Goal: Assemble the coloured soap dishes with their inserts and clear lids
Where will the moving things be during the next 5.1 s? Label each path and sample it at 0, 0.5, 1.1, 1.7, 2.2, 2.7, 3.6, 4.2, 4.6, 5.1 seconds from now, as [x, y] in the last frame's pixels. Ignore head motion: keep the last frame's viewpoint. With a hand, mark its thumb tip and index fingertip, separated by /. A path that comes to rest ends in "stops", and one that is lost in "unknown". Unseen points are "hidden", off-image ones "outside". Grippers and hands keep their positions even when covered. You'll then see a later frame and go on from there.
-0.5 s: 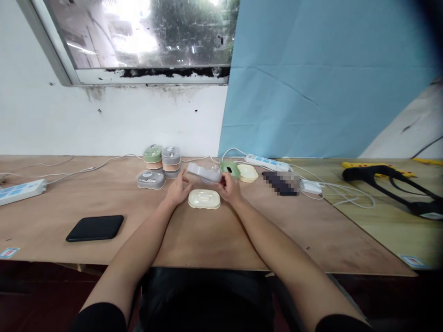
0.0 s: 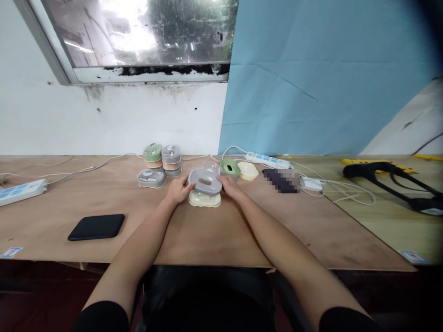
grey slotted soap dish insert: [205, 181] [206, 190] [205, 195] [201, 190] [196, 188] [197, 188] stops
clear plastic lid: [211, 171] [211, 171] [211, 171] [211, 171] [212, 165] [198, 176] [198, 185] stops
left hand: [195, 183]/[193, 180] [195, 186]/[189, 195] [193, 195]/[187, 201] [187, 185]/[185, 183] [183, 182]/[183, 181] [185, 176]/[184, 170] [188, 180]/[187, 179] [192, 181]/[190, 178] stops
right hand: [217, 176]/[222, 187] [216, 181]/[221, 191] [213, 186]/[219, 194] [213, 182]/[213, 180] [218, 175]/[221, 174] [210, 178]/[210, 186] [208, 181]/[213, 193] stops

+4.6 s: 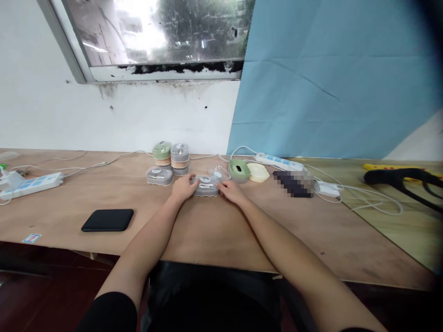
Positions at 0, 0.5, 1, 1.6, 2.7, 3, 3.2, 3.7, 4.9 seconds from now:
grey slotted soap dish insert: [207, 189] [207, 189] [210, 188] [210, 186] [195, 180] [176, 181] [171, 183] [166, 183] [165, 182]
clear plastic lid: [207, 184] [207, 184] [210, 183] [210, 182] [196, 176] [176, 178] [171, 179] [166, 180] [165, 179]
cream soap dish base: [258, 172] [258, 172] [258, 172] [258, 172] [258, 172] [258, 172] [258, 172] [257, 168] [250, 151]
grey soap dish with lid: [159, 176] [159, 176] [159, 176] [159, 176] [159, 176] [159, 176] [156, 175] [151, 174] [146, 174]
left hand: [198, 180]/[195, 176] [200, 181]/[196, 178] [203, 187]/[200, 177] [206, 195]/[202, 178] [196, 180]/[199, 173] [194, 181]/[200, 175] [190, 180]/[196, 176] [187, 179]/[190, 170] [197, 177]/[192, 164]
right hand: [216, 184]/[221, 193] [218, 182]/[223, 192] [223, 180]/[224, 189] [222, 179]/[226, 190] [216, 186]/[217, 190] [225, 177]/[224, 177] [244, 169]/[244, 165] [259, 174]/[259, 170] [254, 168]/[256, 166]

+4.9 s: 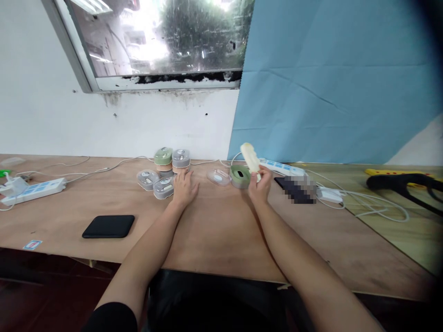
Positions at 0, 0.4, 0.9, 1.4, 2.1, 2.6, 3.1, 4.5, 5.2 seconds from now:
cream soap dish base: [250, 158] [210, 189] [212, 198] [213, 199] [213, 203] [212, 206] hidden hidden hidden
green slotted soap dish insert: [239, 174] [239, 174] [239, 174] [241, 170] [214, 188] [212, 195] stops
clear plastic lid: [219, 176] [219, 176] [219, 176] [219, 176] [219, 176] [219, 176] [219, 176] [213, 175] [213, 192]
left hand: [198, 183]/[193, 170] [205, 192]/[199, 175] [206, 195]/[203, 189] [207, 193]/[204, 189] [204, 188]/[198, 173] [202, 187]/[202, 189] [201, 188]/[200, 193] [199, 182]/[192, 168] [203, 186]/[203, 182]
right hand: [255, 174]/[257, 172] [223, 184]/[223, 188] [228, 183]/[229, 182] [242, 178]/[245, 176] [232, 181]/[229, 178] [222, 188]/[221, 190] [221, 190]/[221, 196] [228, 183]/[229, 177] [221, 183]/[220, 189]

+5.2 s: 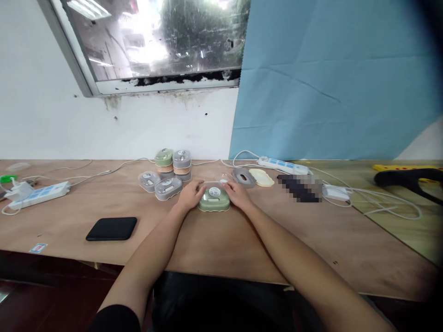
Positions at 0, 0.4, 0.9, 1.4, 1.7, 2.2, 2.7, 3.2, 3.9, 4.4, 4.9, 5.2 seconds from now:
green slotted soap dish insert: [214, 200] [214, 201] [215, 204] [216, 201] [217, 201] [216, 201] [216, 197] [213, 196] [212, 194] [202, 186] [197, 183] [195, 183]
clear plastic lid: [214, 193] [214, 196] [215, 198] [216, 195] [217, 195] [216, 195] [216, 192] [213, 190] [212, 188] [202, 181] [196, 179] [194, 178]
left hand: [205, 187]/[204, 183] [206, 189]/[207, 188] [213, 197]/[212, 190] [211, 193]/[213, 189] [211, 191]/[213, 189] [218, 205]/[216, 188] [216, 209]/[215, 186] [215, 205]/[212, 184] [215, 201]/[209, 183] [201, 191]/[200, 181] [192, 189]/[193, 179] [191, 190]/[191, 179]
right hand: [223, 183]/[222, 190] [222, 186]/[221, 193] [222, 188]/[221, 193] [224, 185]/[223, 192] [223, 186]/[223, 192] [222, 188]/[221, 191] [223, 186]/[220, 185] [221, 188]/[219, 183] [218, 192]/[218, 182] [227, 185]/[226, 181] [253, 177]/[255, 174] [248, 179]/[252, 175]

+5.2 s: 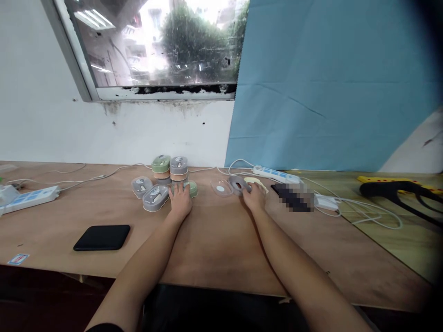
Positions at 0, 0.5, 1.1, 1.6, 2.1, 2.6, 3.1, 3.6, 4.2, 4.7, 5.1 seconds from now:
green slotted soap dish insert: [192, 190] [191, 190] [188, 191] [188, 191] [189, 192] [180, 195] stops
clear plastic lid: [191, 185] [190, 186] [188, 187] [188, 187] [188, 188] [180, 190] stops
cream soap dish base: [257, 184] [257, 186] [251, 188] [251, 189] [242, 180] [206, 213] [210, 216] [213, 213] [214, 210] stops
grey slotted soap dish insert: [237, 184] [237, 184] [237, 184] [237, 184] [237, 184] [237, 184] [231, 185] [231, 184] [250, 188] [250, 188] [244, 183]
left hand: [187, 197]/[188, 186] [193, 195]/[186, 186] [189, 195]/[182, 186] [190, 196]/[183, 186] [197, 195]/[189, 182] [209, 203]/[208, 198] [215, 215]/[212, 206] [217, 224]/[217, 206] [215, 220]/[214, 200] [216, 220]/[213, 198] [215, 211]/[212, 198]
right hand: [244, 188]/[247, 183] [238, 189]/[242, 188] [247, 193]/[245, 188] [242, 195]/[245, 193] [252, 182]/[249, 180] [214, 196]/[212, 198] [225, 193]/[227, 186] [219, 199]/[215, 190] [223, 196]/[223, 195] [229, 192]/[229, 184] [247, 184]/[249, 186]

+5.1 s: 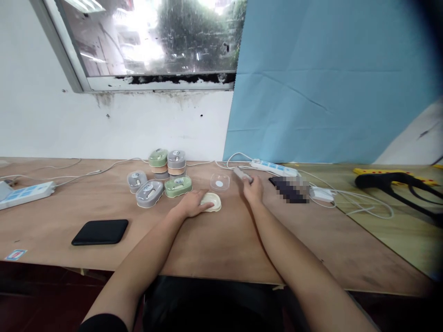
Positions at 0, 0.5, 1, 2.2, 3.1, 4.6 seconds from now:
cream soap dish base: [211, 202] [207, 208] [207, 208] [208, 212] hidden hidden
grey slotted soap dish insert: [242, 175] [208, 190] [206, 196] stops
clear plastic lid: [219, 183] [219, 183] [219, 183] [219, 183] [224, 181] [209, 194]
left hand: [213, 204]/[210, 191] [200, 186]/[197, 175] [196, 188]/[194, 191] [196, 195]/[201, 193] [197, 190]/[197, 188] [198, 187]/[192, 199]
right hand: [245, 177]/[247, 178] [225, 181]/[220, 182] [216, 189]/[215, 186] [217, 191]/[217, 196] [220, 188]/[228, 190] [221, 185]/[222, 196]

